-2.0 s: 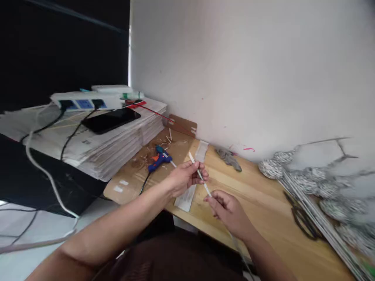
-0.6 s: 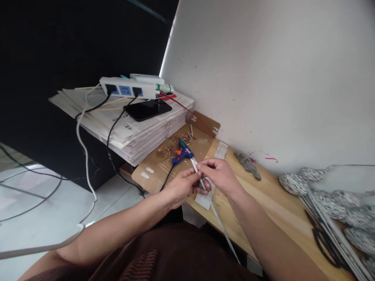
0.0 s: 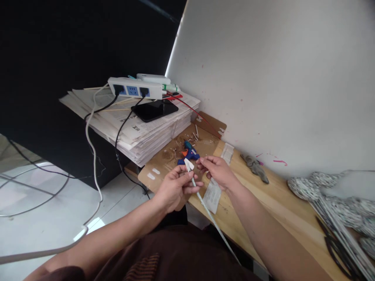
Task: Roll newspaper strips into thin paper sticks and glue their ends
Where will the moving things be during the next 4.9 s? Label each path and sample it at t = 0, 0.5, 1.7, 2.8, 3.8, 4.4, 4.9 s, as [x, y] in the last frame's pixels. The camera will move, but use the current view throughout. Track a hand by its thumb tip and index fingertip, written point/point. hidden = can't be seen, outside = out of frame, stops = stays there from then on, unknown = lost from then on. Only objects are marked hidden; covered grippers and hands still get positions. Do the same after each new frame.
rolled paper stick: [207, 211] [201, 204] [205, 203] [208, 202] [207, 203] [205, 206] [208, 208]
blue hot glue gun: [190, 152] [189, 148] [222, 172] [223, 174] [223, 164] [194, 150] [192, 150]
left hand: [196, 173]/[190, 171] [185, 172]/[180, 172] [188, 163]/[189, 161] [193, 164]/[194, 161] [190, 164]/[190, 162] [185, 168]/[184, 166] [189, 170]/[188, 168]
right hand: [199, 159]/[196, 163] [184, 152]/[184, 154] [218, 182]/[209, 177] [217, 185]/[214, 189] [215, 171]/[213, 173] [196, 146]/[191, 152] [199, 146]/[193, 147]

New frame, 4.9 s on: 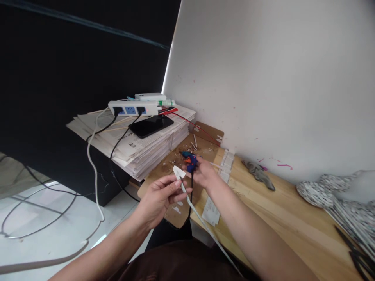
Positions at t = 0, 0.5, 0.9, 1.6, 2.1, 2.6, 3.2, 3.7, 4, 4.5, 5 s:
rolled paper stick: [203, 222] [208, 204] [223, 206] [234, 209] [228, 213] [193, 210] [237, 220] [238, 221] [239, 221] [243, 224] [205, 209]
left hand: [183, 182]/[183, 181] [197, 181]/[198, 179] [214, 190]/[214, 188] [229, 200]/[226, 196] [211, 194]/[210, 188] [173, 200]/[172, 199] [165, 198]/[171, 196] [167, 197]/[168, 197] [169, 194]/[169, 195] [170, 196]/[172, 196] [185, 195]/[189, 193]
right hand: [196, 155]/[190, 157] [201, 201]/[202, 199] [224, 206]/[221, 215] [236, 213]/[232, 228] [230, 216]/[230, 231] [195, 213]/[189, 207] [187, 204]/[180, 197] [188, 206]/[177, 197] [191, 207]/[176, 196] [188, 210]/[177, 203] [206, 210]/[200, 206]

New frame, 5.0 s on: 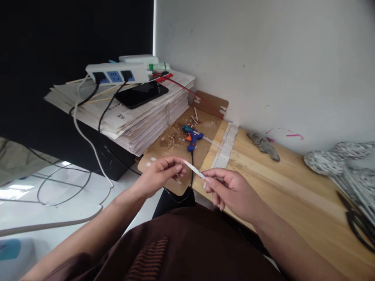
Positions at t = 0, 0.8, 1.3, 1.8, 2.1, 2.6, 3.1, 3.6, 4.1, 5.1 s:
rolled paper stick: [205, 179] [256, 214] [258, 199] outside hidden hidden hidden hidden hidden hidden
long newspaper strip: [223, 155] [223, 155] [223, 155] [223, 155] [223, 155] [224, 155] [224, 158] [221, 166] [223, 168] [214, 162]
left hand: [184, 167]/[188, 164] [236, 178]/[235, 175] [231, 169]/[227, 168] [229, 175]/[223, 182] [223, 190]/[229, 179] [223, 182]/[224, 182] [228, 174]/[228, 173] [235, 183]/[233, 187] [203, 155]/[206, 151] [236, 152]/[228, 150]
right hand: [206, 180]/[200, 176] [243, 191]/[235, 195] [264, 210]/[257, 206] outside outside [289, 190]/[280, 189] [234, 162]/[228, 171] [232, 153]/[233, 156] [236, 151]/[237, 154] [232, 151]/[237, 157]

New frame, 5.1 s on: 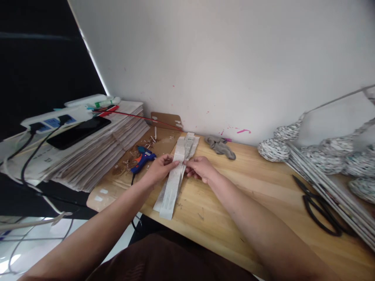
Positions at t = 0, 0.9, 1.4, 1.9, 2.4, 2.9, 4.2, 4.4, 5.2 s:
long newspaper strip: [175, 176] [187, 199] [183, 196] [184, 195] [183, 195] [187, 194] [193, 193] stops
left hand: [180, 163]/[178, 162] [171, 163]/[176, 162] [163, 248]/[167, 251] [190, 233]/[191, 221] unknown
right hand: [183, 162]/[187, 166] [200, 156]/[201, 157] [205, 147]/[206, 148] [199, 156]/[199, 155] [202, 153]/[200, 156] [202, 155]/[200, 158] [198, 168]/[197, 172] [198, 169]/[197, 173] [200, 164]/[199, 169]

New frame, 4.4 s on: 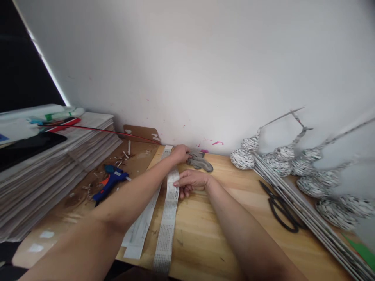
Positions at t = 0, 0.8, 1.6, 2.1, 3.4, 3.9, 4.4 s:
long newspaper strip: [168, 219] [168, 218] [167, 214] [165, 204] [174, 219] [166, 223] [172, 220]
crumpled grey cloth: [200, 161] [200, 162] [199, 161] [199, 161] hidden [196, 156] [190, 155]
left hand: [191, 157]/[190, 159] [194, 153]/[193, 157] [170, 142]/[172, 144] [175, 155]/[173, 159] [189, 168]/[190, 173] [175, 173]/[179, 177] [189, 167]/[192, 167]
right hand: [175, 187]/[175, 190] [176, 180]/[176, 186] [177, 178]/[174, 183] [175, 165]/[179, 175] unknown

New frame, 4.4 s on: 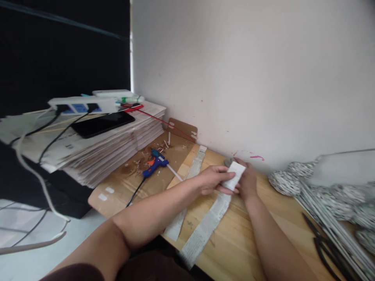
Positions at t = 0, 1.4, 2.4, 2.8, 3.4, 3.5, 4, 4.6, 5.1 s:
long newspaper strip: [212, 219] [205, 219] [205, 219] [208, 215] [208, 211] [208, 211] [206, 211] stops
crumpled grey cloth: [231, 162] [235, 168] [237, 166] [246, 162] stops
left hand: [237, 174]/[238, 175] [238, 181]/[237, 185] [232, 174]/[234, 176] [234, 174]/[233, 178] [233, 170]/[231, 176] [233, 170]/[231, 176] [235, 172]/[232, 176] [233, 172]/[234, 178] [234, 173]/[233, 179]
right hand: [234, 168]/[234, 159] [235, 177]/[237, 175] [234, 170]/[231, 173] [243, 165]/[241, 178] [237, 174]/[227, 174] [237, 174]/[228, 176] [235, 173]/[228, 174] [238, 171]/[233, 177] [236, 170]/[232, 175]

